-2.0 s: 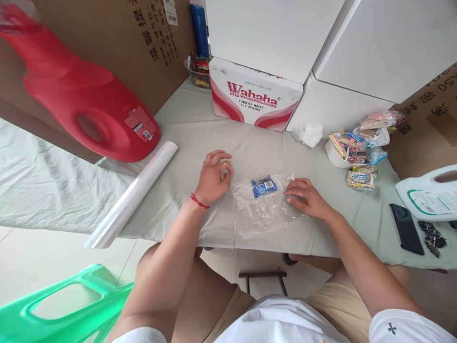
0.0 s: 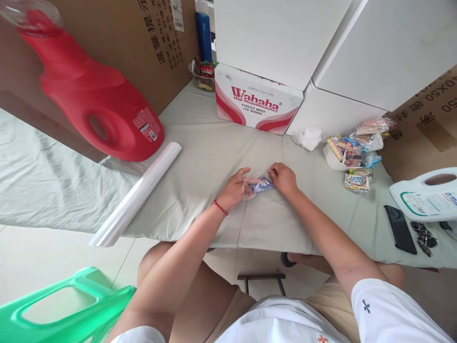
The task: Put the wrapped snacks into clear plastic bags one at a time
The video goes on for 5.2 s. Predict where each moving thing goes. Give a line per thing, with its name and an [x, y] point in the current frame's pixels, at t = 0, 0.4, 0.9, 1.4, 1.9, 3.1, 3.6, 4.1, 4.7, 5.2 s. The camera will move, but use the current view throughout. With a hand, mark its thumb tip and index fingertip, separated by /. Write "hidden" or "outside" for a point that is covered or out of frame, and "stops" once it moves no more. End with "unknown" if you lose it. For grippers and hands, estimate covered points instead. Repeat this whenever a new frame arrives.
blue snack packet: [260, 185] [261, 185] [263, 189] [264, 186] [262, 194] [264, 198] [264, 196] [262, 195] [263, 202] [268, 194]
clear plastic bag: [260, 185] [260, 185] [263, 187] [269, 183] [268, 187] [264, 187] [267, 188] [262, 195] [265, 200] [269, 194]
left hand: [250, 185]/[253, 172] [246, 181]/[242, 174] [246, 193]/[262, 184] [246, 191]/[243, 191] [255, 176]/[253, 182] [260, 190]/[253, 183] [261, 190]/[256, 186] [252, 193]/[254, 194] [253, 212]/[270, 199] [264, 196]/[270, 190]
right hand: [271, 171]/[270, 173] [271, 171]/[269, 173] [273, 178]/[269, 168] [259, 205]/[254, 192] [261, 205]/[255, 204] [266, 164]/[278, 159] [266, 166]/[272, 168] [260, 210]/[252, 210] [262, 226]/[256, 214] [273, 212]/[265, 199]

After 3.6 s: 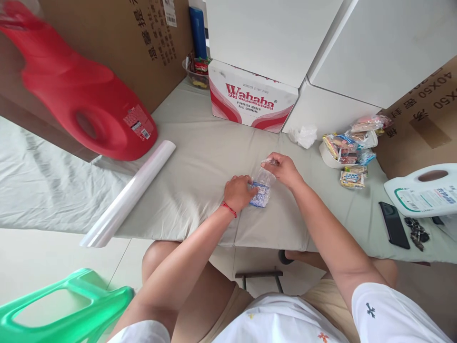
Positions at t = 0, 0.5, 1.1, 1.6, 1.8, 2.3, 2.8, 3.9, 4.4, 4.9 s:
blue snack packet: [260, 194] [257, 193] [258, 200] [263, 192] [262, 200] [267, 202] [269, 202] [351, 174] stops
clear plastic bag: [262, 186] [257, 193] [260, 198] [264, 191] [262, 198] [268, 200] [270, 200] [351, 174] stops
roll of clear plastic: [129, 193] [129, 193] [129, 193] [129, 193] [129, 193] [129, 193] [129, 193] [129, 193] [137, 187] [161, 175]
left hand: [256, 188]/[252, 184] [248, 191]/[250, 192] [248, 211]/[266, 197] [259, 194]/[266, 188] [264, 191]/[267, 187] [274, 198]/[271, 193] [273, 194]/[266, 193] [274, 214]/[276, 209] [151, 199]/[136, 192] [159, 192]/[147, 185]
right hand: [261, 164]/[267, 166] [256, 208]/[248, 208] [258, 223]/[252, 212] [268, 210]/[261, 197] [269, 200]/[260, 190] [276, 198]/[277, 188] [264, 208]/[265, 192] [342, 180]/[346, 173] [305, 205]/[300, 200] [306, 206]/[301, 201]

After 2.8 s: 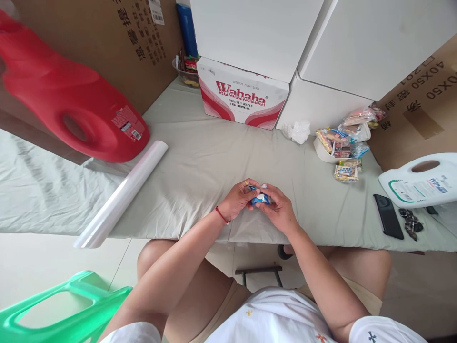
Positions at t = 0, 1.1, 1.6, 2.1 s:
blue snack packet: [261, 198] [344, 168] stops
clear plastic bag: [261, 196] [344, 168] stops
roll of clear plastic: [122, 194] [122, 194] [129, 188] [154, 176]
left hand: [265, 190]/[259, 189] [268, 210]/[270, 205] [143, 199]/[127, 193] [151, 192]/[139, 186]
right hand: [258, 204]/[258, 189] [335, 174]/[339, 167] [299, 200]/[295, 195] [300, 201]/[295, 196]

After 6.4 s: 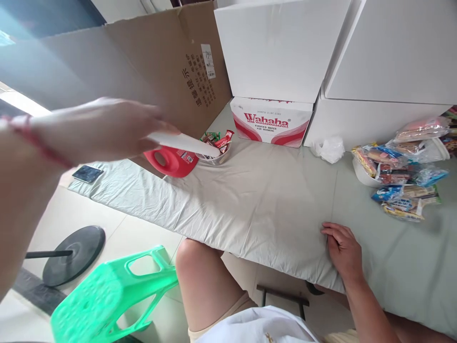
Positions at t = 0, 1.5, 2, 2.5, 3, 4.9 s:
round clear plastic tub: hidden [228, 157] [300, 172] [269, 156] [284, 201] [409, 164]
bunch of assorted wrapped snacks: hidden [227, 149] [292, 171] [264, 156] [268, 159] [268, 159]
right hand: [331, 234]/[321, 233] [332, 234]/[321, 233] [332, 234]/[321, 232] [332, 233]/[321, 232] [317, 235]/[318, 217] unknown

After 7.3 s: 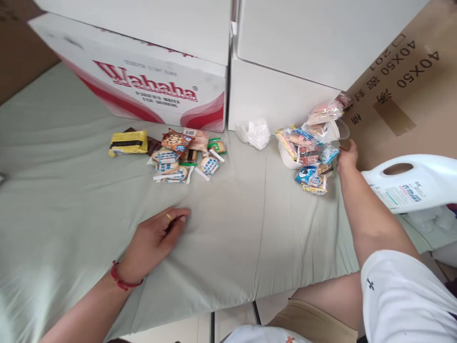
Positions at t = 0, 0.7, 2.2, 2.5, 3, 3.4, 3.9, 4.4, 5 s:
clear plastic bag: hidden [255, 133] [193, 215] [192, 209] [192, 201] [203, 210] [199, 208] [203, 195] [202, 208]
left hand: [186, 221]/[190, 216] [179, 223]/[192, 221] [148, 204]/[174, 211] [181, 216]/[178, 228] [162, 206]/[166, 224] [156, 203]/[171, 211] [170, 209]/[177, 224] [148, 197]/[153, 209] [160, 204]/[166, 211]
right hand: [346, 150]/[352, 139] [254, 143]/[250, 139] [218, 198]/[223, 197] [217, 193]/[224, 194] [205, 203]/[215, 199] [216, 205]/[219, 201] [222, 206]/[222, 203] [238, 182]/[246, 183] [180, 235]/[182, 224]

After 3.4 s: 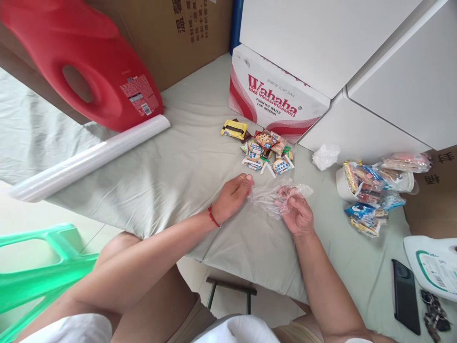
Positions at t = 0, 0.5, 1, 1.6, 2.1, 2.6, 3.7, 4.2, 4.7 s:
clear plastic bag: [277, 197] [274, 194] [274, 186] [280, 195] [281, 194] [288, 203] [291, 212] [281, 203] [268, 196]
left hand: [252, 178]/[252, 187] [262, 186]/[254, 198] [244, 171]/[240, 180] [255, 179]/[250, 186] [259, 197]/[254, 189] [263, 205]/[260, 190] [268, 205]/[262, 204] [260, 187]/[254, 189] [259, 189]/[250, 189]
right hand: [289, 198]/[288, 196] [292, 201]/[289, 199] [302, 189]/[304, 192] [254, 207]/[255, 200] [260, 207]/[260, 202] [264, 199]/[264, 199] [267, 202]/[270, 200] [271, 205]/[275, 207] [272, 198]/[278, 202]

